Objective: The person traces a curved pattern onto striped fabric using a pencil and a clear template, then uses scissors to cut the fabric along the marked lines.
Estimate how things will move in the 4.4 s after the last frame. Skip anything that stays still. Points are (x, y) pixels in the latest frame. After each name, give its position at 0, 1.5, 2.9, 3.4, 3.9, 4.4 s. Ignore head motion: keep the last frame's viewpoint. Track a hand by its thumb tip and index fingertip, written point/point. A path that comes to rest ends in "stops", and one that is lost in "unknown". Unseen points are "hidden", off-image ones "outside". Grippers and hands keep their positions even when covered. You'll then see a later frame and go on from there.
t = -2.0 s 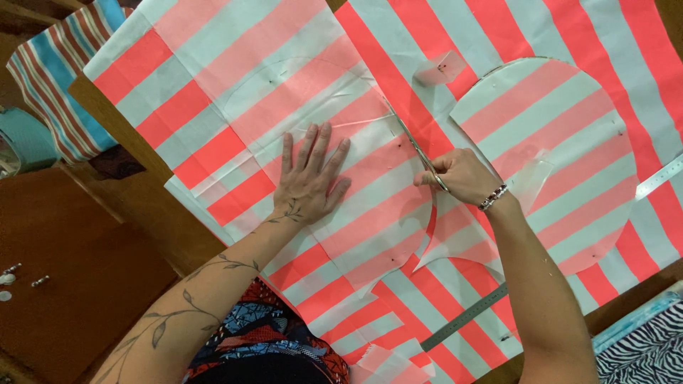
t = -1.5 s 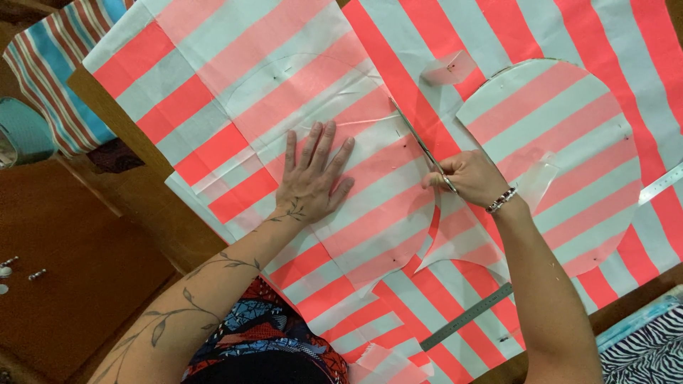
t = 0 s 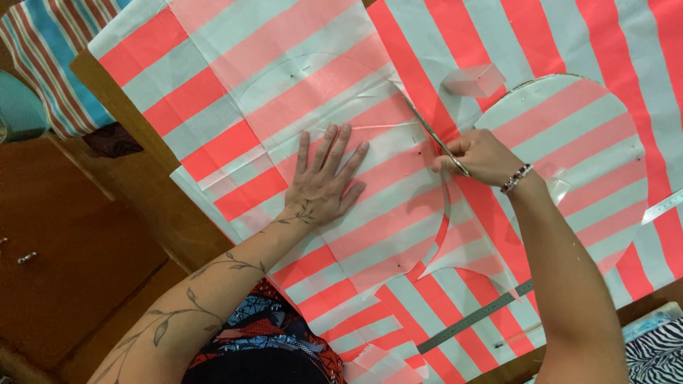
metal scissors: (438, 139) (427, 111) (461, 215) (449, 194) (444, 172) (441, 162)
thin strip of fabric scrap: hidden hidden (419, 107) (421, 122) (431, 132) (430, 123)
left hand: (364, 184)/(370, 145) (364, 185)/(369, 146) (370, 173)/(369, 145) (396, 133)/(398, 103) (413, 136)/(408, 128) (406, 140)/(412, 129)
right hand: (432, 165)/(460, 175) (424, 140)/(462, 146) (439, 244)/(466, 255) (430, 224)/(469, 239) (426, 203)/(472, 192) (429, 193)/(481, 193)

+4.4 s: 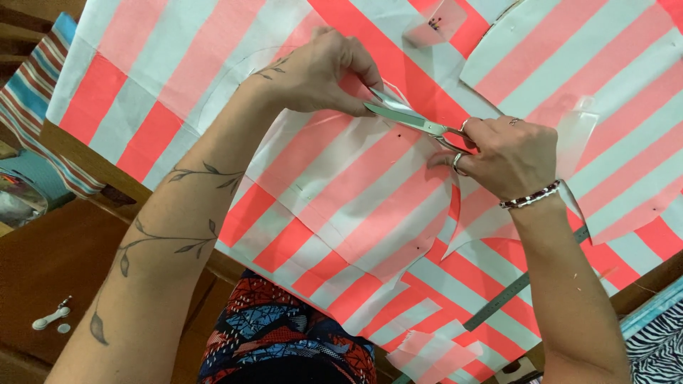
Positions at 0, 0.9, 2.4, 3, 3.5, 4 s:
metal scissors: (430, 127) (424, 126) (500, 287) (513, 363) hidden hidden
thin strip of fabric scrap: (393, 91) (387, 89) (463, 155) outside outside outside
left hand: (374, 117)/(378, 102) (376, 116)/(376, 106) (491, 190)/(490, 193) outside outside outside
right hand: (424, 165)/(486, 150) (424, 158)/(482, 157) (463, 285)/(447, 293) (497, 357)/(471, 369) unknown

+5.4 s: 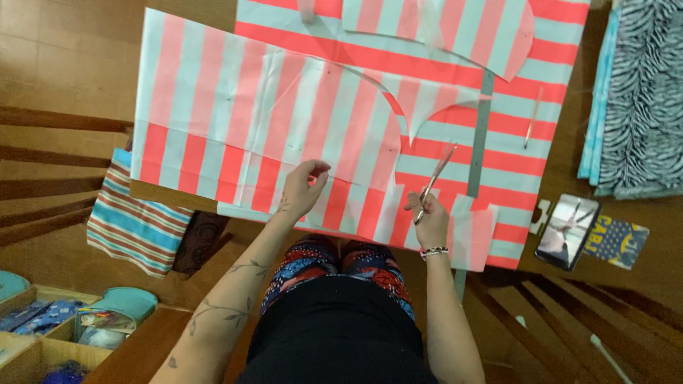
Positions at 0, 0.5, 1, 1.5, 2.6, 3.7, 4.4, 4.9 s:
metal scissors: (433, 181) (447, 195) (450, 197) (441, 184) (409, 193) (416, 208) (408, 213) (400, 215)
left hand: (326, 175)/(329, 168) (350, 231)/(352, 226) (376, 251)/(369, 248) (374, 229)/(372, 231) (382, 235)/(375, 232) stops
right hand: (409, 191)/(408, 204) (420, 206)/(427, 215) (424, 217)/(433, 219) (436, 212)/(451, 208) (428, 205)/(435, 186) (427, 226)/(445, 215) (422, 235)/(441, 228) (405, 235)/(421, 235)

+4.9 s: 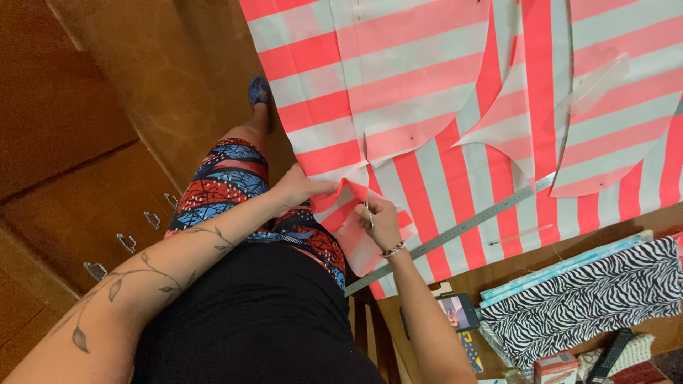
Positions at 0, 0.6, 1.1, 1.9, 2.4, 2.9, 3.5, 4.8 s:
metal scissors: (367, 183) (365, 186) (366, 185) (368, 174) (365, 171) (367, 158) (369, 157) (365, 127)
left hand: (342, 189)/(333, 168) (344, 191)/(335, 166) (342, 191)/(333, 165) (330, 199)/(304, 188) (371, 47)/outside (363, 83)/(373, 8) (360, 96)/(371, 7) (342, 112)/(346, 42)
right hand: (351, 202)/(360, 215) (344, 204)/(354, 219) (347, 205)/(359, 221) (348, 190)/(361, 209) (350, 192)/(363, 212) (352, 178)/(371, 199) (354, 178)/(370, 197) (351, 151)/(363, 172)

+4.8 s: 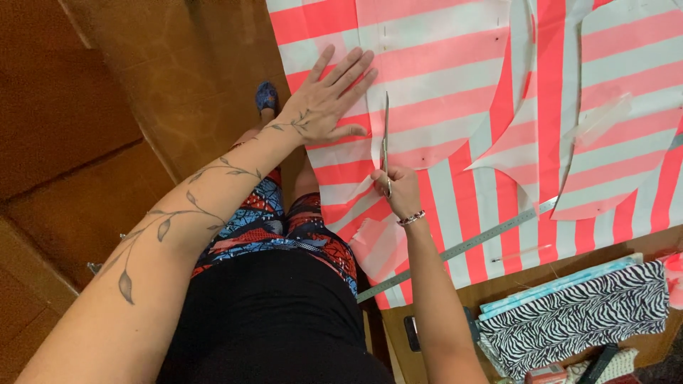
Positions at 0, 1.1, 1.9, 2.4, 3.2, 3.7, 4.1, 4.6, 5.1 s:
metal scissors: (385, 147) (387, 134) (383, 119) (385, 121) (384, 105) (383, 87) (383, 86) (384, 65) (385, 69)
left hand: (370, 136)/(378, 71) (369, 135)/(379, 71) (367, 131)/(375, 69) (366, 128)/(375, 71) (364, 126)/(375, 69) (363, 126)/(374, 70) (364, 94)/(371, 38) (366, 3)/outside (366, 5)/outside
right hand: (371, 170)/(380, 189) (370, 156)/(385, 177) (365, 145)/(378, 165) (367, 145)/(385, 167) (368, 131)/(385, 155) (366, 113)/(381, 135) (367, 110)/(386, 136) (369, 90)/(384, 114) (368, 95)/(389, 118)

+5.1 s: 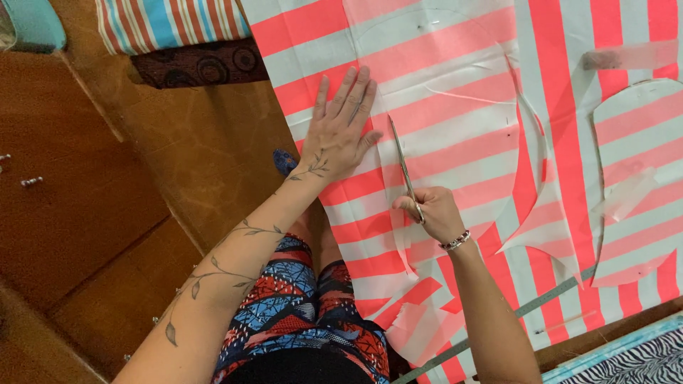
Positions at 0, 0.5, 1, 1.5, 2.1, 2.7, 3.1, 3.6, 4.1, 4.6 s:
metal scissors: (406, 173) (404, 157) (406, 159) (401, 141) (401, 138) (397, 123) (396, 123) (393, 112) (392, 106) (386, 91)
left hand: (385, 133)/(376, 82) (383, 148)/(374, 96) (380, 149)/(373, 98) (380, 150)/(375, 100) (380, 149)/(376, 99) (380, 151)/(378, 100) (380, 152)/(380, 105) (379, 153)/(380, 109) (379, 153)/(380, 116) (379, 153)/(379, 118)
right hand: (393, 198)/(415, 218) (394, 186)/(410, 204) (393, 187)/(419, 206) (391, 172)/(411, 190) (390, 167)/(416, 185) (386, 154)/(410, 173) (385, 153)/(413, 174) (383, 147)/(409, 166) (381, 141)/(412, 161) (379, 126)/(406, 145)

